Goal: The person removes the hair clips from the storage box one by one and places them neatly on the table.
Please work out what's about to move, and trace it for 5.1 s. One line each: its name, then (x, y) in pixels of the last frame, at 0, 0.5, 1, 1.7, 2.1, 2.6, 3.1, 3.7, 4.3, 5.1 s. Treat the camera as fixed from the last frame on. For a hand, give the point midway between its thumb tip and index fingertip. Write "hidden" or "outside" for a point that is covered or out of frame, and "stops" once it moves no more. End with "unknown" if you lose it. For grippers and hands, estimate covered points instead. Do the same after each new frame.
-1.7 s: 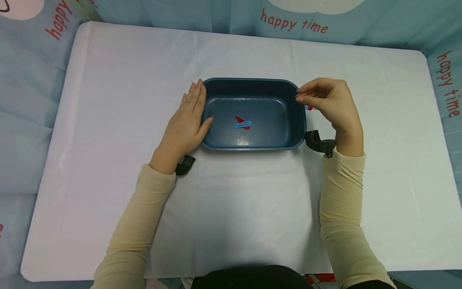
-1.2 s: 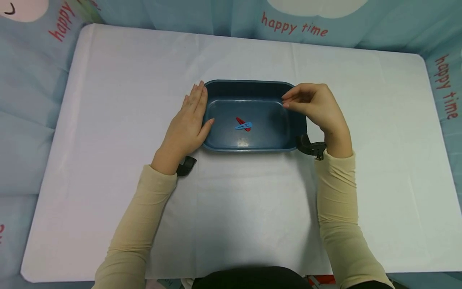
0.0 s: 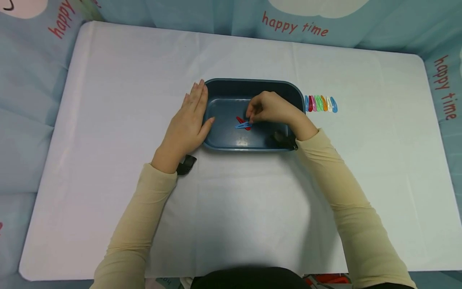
blue snap hair clip: (244, 125) (244, 125) (244, 125) (243, 126) (243, 123) (243, 118) (245, 113) (248, 110) (254, 103) (276, 90)
right hand: (245, 119) (245, 122) (245, 122) (246, 123) (246, 122) (246, 118) (248, 115) (251, 112) (256, 107) (278, 95)

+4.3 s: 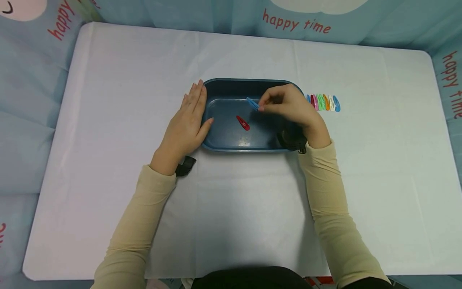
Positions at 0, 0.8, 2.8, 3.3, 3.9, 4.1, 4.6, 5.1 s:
blue snap hair clip: (253, 104) (276, 89) (312, 89) (328, 91) (343, 95) (344, 98) (342, 102) (340, 104)
right hand: (256, 108) (278, 94) (313, 93) (329, 95) (342, 100) (344, 102) stops

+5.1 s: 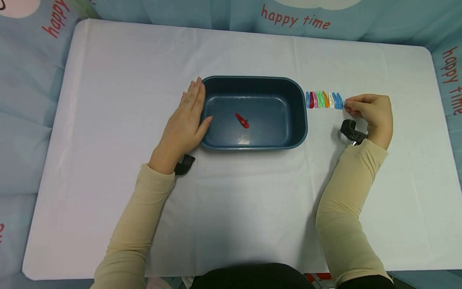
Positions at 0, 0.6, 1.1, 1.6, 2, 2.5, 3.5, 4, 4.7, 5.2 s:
right hand: (342, 102) (341, 97) (336, 89) (324, 84) (310, 84) (297, 88) (247, 99) (239, 106) (238, 117) (239, 119)

